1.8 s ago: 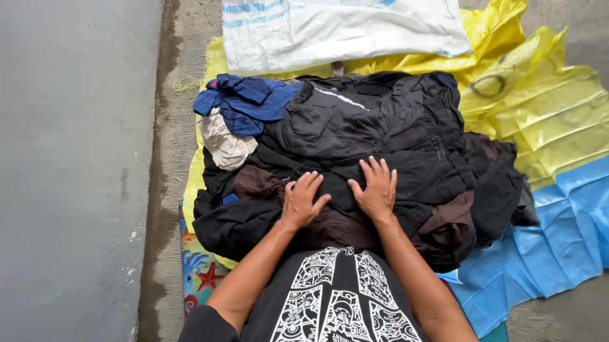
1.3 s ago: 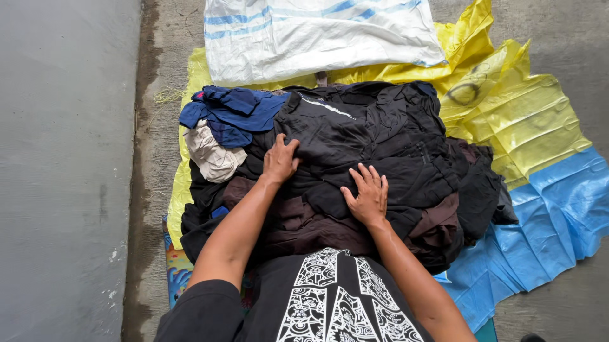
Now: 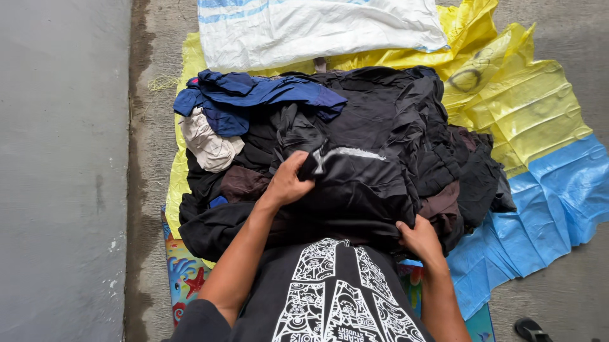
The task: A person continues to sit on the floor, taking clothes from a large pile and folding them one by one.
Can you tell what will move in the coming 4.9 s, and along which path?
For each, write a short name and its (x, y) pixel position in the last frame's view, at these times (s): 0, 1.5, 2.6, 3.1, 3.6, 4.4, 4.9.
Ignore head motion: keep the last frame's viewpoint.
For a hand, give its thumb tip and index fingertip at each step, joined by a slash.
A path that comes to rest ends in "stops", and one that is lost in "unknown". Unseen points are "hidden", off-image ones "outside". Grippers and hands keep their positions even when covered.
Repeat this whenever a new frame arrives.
black trousers with brown waist patch: (362, 171) (355, 201) (385, 198) outside (371, 142) (365, 150) (365, 145)
left hand: (315, 180)/(318, 163) (274, 228)/(261, 223) (317, 188)/(325, 173) (291, 83)/(314, 56) (276, 186)/(292, 174) (271, 205)/(283, 187) (292, 188)/(275, 165)
right hand: (398, 223)/(401, 228) (433, 268)/(419, 267) (507, 290)/(471, 265) (572, 160)/(560, 134) (416, 208)/(417, 200) (423, 219)/(450, 208) (406, 198)/(421, 192)

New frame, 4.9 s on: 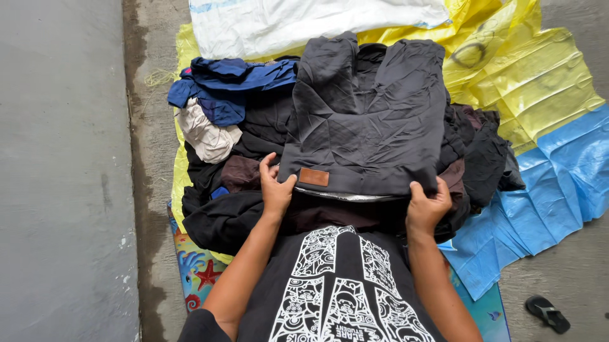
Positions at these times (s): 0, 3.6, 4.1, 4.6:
black trousers with brown waist patch: (366, 128) (245, 203) (323, 168) (320, 169)
left hand: (294, 176)/(274, 154) (26, 177)/outside (245, 195)/(216, 169) (250, 202)/(257, 175)
right hand: (412, 181)/(426, 174) (477, 144)/(496, 150) (477, 146)/(492, 154) (484, 163)/(484, 171)

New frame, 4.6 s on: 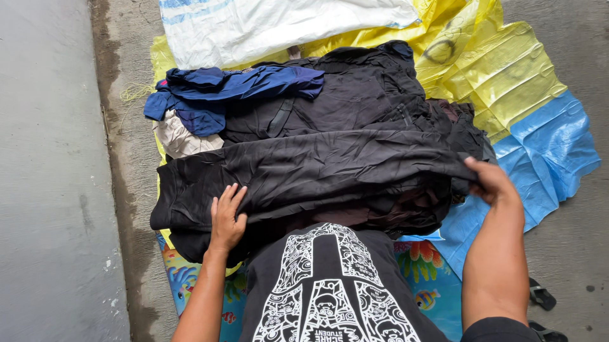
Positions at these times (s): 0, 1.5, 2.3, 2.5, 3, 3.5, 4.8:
black trousers with brown waist patch: (309, 176) (321, 181) (293, 185) (294, 187) (332, 176) (297, 168) (278, 180)
left hand: (241, 216)/(246, 188) (341, 223)/(350, 198) (302, 196)/(293, 172) (294, 190)/(280, 161) (331, 220)/(335, 194) (205, 178)/(259, 169) (247, 177)/(209, 161)
right hand: (465, 158)/(467, 166) (488, 142)/(520, 119) (361, 177)/(373, 151) (376, 170)/(401, 145) (428, 168)/(440, 155) (279, 199)/(282, 170) (332, 185)/(355, 164)

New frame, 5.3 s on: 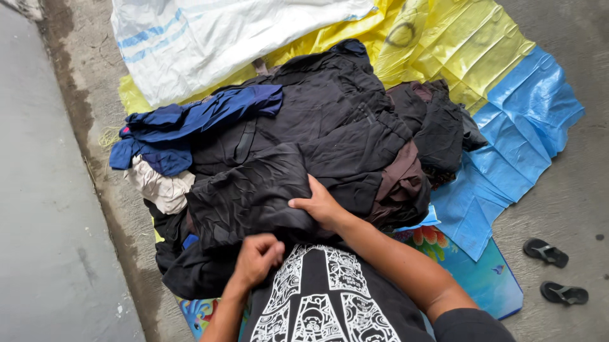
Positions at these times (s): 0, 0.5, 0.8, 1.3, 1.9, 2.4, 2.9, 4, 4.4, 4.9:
black trousers with brown waist patch: (252, 198) (339, 175) (476, 104) (443, 122) stops
blue trousers with pink zipper: (186, 123) (186, 123) (186, 123) (186, 123) (186, 123) (186, 123) (200, 135) (301, 200) (270, 204) (264, 217)
left hand: (283, 243)/(278, 260) (332, 163)/(330, 156) (508, 71)/(486, 62) (435, 201)/(445, 180) (287, 215)/(269, 191) (232, 149)/(213, 123) (243, 157)/(242, 151) (232, 219)/(227, 210) (210, 235)/(204, 227) (169, 278)/(182, 268)
right hand: (289, 204)/(291, 177) (412, 192)/(423, 168) (547, 152)/(580, 137) (434, 193)/(434, 186) (312, 194)/(309, 178) (295, 217)/(287, 193) (294, 184)/(293, 176) (434, 180)/(436, 161) (329, 164)/(317, 144) (433, 113)/(441, 116)

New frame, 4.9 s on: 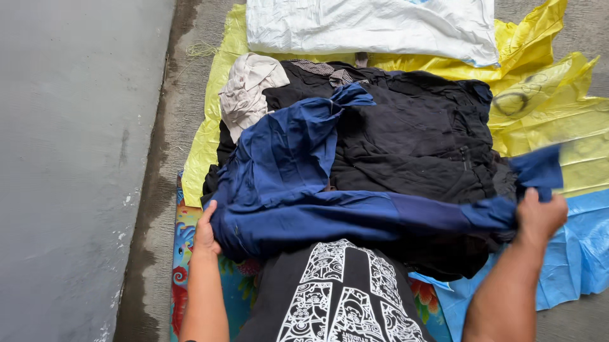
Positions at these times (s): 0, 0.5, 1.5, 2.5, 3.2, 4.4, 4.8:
blue trousers with pink zipper: (319, 195) (306, 193) (335, 198) (351, 176) (347, 162) (343, 167) (341, 172)
left hand: (215, 201)/(226, 198) (232, 186)/(232, 188) (177, 200)/(195, 194) (177, 183)/(189, 176) (219, 199)/(216, 203) (300, 200)/(304, 176) (287, 220)/(284, 220)
right hand: (533, 188)/(537, 194) (365, 97)/(384, 93) (520, 213)/(524, 219) (540, 144)/(562, 137) (398, 194)/(410, 182) (465, 172)/(477, 172) (450, 161)/(468, 149)

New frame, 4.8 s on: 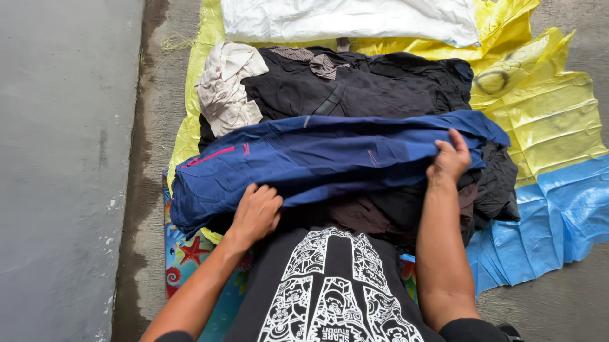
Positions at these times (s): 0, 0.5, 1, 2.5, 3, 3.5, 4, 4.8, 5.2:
blue trousers with pink zipper: (328, 160) (330, 174) (333, 173) (351, 171) (338, 187) (364, 181) (361, 184) (320, 172) (318, 171)
left hand: (277, 211)/(273, 211) (261, 230)/(255, 237) (262, 231)/(257, 240) (241, 215)/(230, 184) (239, 217)/(238, 206) (267, 222)/(263, 208) (326, 212)/(323, 183) (325, 176)/(320, 177) (313, 175)/(306, 149)
right hand: (436, 141)/(453, 129) (466, 152)/(495, 153) (488, 151)/(534, 145) (541, 168)/(588, 155) (496, 207)/(521, 210) (564, 204)/(566, 201) (573, 209)/(569, 200) (354, 199)/(360, 178) (421, 190)/(449, 177)

